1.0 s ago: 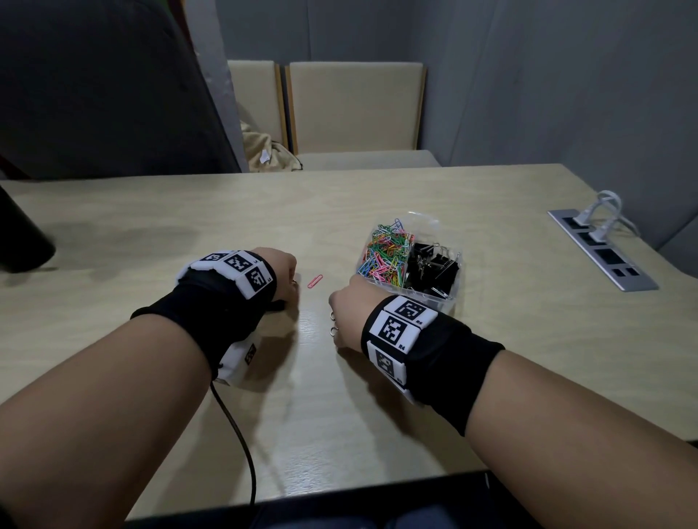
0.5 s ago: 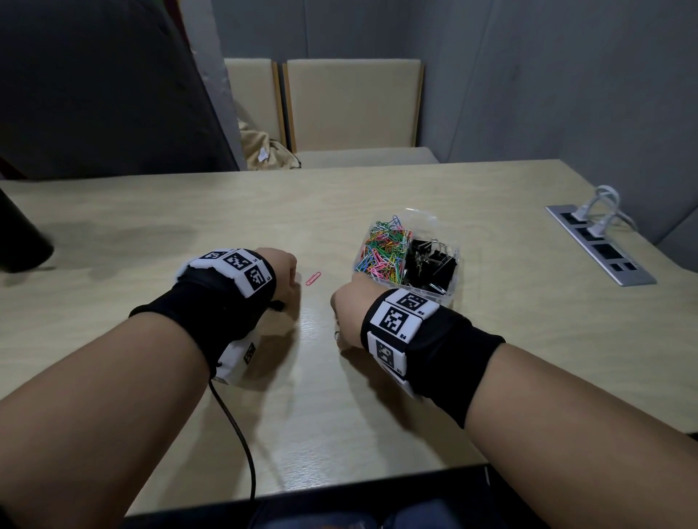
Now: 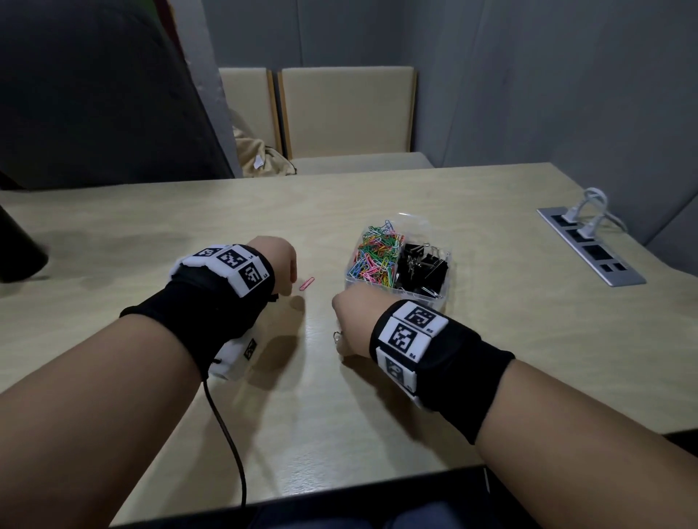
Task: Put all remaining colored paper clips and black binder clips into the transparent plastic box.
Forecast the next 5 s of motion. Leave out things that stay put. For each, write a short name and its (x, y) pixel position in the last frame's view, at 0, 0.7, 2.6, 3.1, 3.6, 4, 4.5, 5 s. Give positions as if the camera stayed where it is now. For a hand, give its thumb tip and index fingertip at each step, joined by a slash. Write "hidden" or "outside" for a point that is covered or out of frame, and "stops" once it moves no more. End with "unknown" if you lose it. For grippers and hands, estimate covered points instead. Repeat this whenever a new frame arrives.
black binder clip: (273, 297) (416, 245) hidden hidden hidden hidden hidden hidden
black binder clip: (338, 337) (439, 245) hidden hidden hidden hidden hidden hidden
transparent plastic box of clips: (399, 266) (399, 266) (399, 266) (399, 266) (399, 277) (396, 279) (386, 280) (383, 285)
left hand: (287, 287)/(289, 284) (409, 243)/(416, 230) unknown
right hand: (338, 334)/(347, 324) (448, 238)/(440, 226) (438, 277)/(439, 288) (410, 266)/(381, 272) (406, 259)/(386, 256) (404, 272)/(386, 271) (419, 290)/(434, 284) (423, 272)/(416, 268)

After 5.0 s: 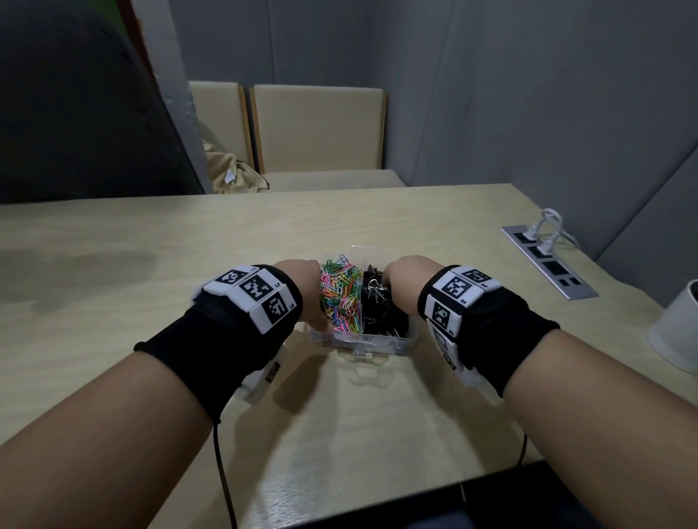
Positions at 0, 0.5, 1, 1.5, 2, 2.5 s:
right hand: (399, 289)/(391, 285) (384, 296)/(367, 279) (396, 303)/(389, 293) (412, 284)/(388, 280) (366, 304)/(370, 303) (391, 296)/(395, 304)

